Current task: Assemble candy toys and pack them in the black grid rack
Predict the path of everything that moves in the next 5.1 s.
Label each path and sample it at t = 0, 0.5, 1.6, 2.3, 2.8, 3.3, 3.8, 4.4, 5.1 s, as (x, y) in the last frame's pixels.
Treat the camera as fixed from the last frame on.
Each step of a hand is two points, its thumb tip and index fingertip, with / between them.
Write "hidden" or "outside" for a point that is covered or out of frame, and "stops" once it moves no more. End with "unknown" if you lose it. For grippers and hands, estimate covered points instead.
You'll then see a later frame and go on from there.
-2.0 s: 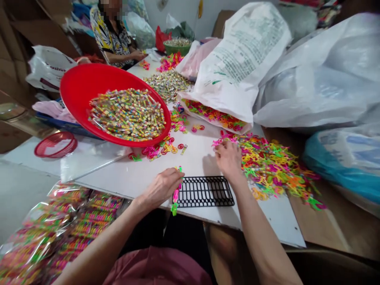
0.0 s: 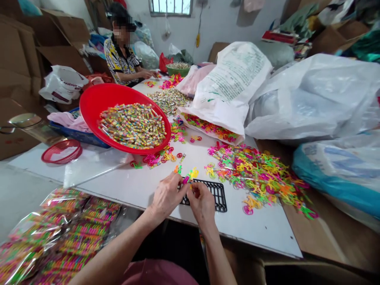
black grid rack: (203, 195) (199, 190) (195, 194) (197, 199) (198, 196) (200, 193) (201, 194) (200, 197) (198, 194)
green and pink candy toy: (185, 180) (173, 178) (169, 179) (165, 197) (166, 198) (169, 199) (171, 198) (166, 194) (170, 178)
yellow candy toy: (192, 178) (184, 190) (172, 182) (170, 192) (171, 192) (174, 193) (176, 190) (172, 189) (173, 178)
yellow candy toy: (210, 170) (210, 170) (211, 168) (189, 175) (181, 177) (179, 179) (180, 184) (175, 191) (175, 179)
pink and orange candy toy: hidden hidden hidden hidden hidden hidden (222, 171) (181, 194) (178, 185)
left hand: (186, 182)/(182, 185) (174, 198)/(182, 195) (171, 201)/(176, 197) (181, 179)/(184, 177) (184, 179)/(183, 178) (182, 181)/(185, 180) (181, 180)/(184, 179) (181, 175)/(182, 176) (176, 199)/(177, 202)
right hand: (190, 187)/(191, 188) (179, 195)/(176, 197) (221, 169)/(217, 169) (181, 180)/(181, 180) (181, 183)/(178, 182) (181, 187)/(178, 183) (225, 173)/(223, 174) (176, 197)/(177, 195) (178, 200)/(174, 200)

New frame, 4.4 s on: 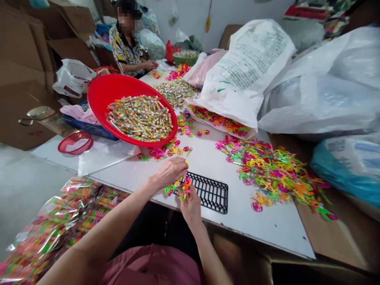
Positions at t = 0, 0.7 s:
green and pink candy toy: (171, 187) (175, 171)
yellow candy toy: (177, 183) (179, 172)
yellow candy toy: (180, 184) (179, 171)
pink and orange candy toy: (186, 188) (183, 179)
left hand: (187, 169)/(187, 170) (181, 193)/(183, 195)

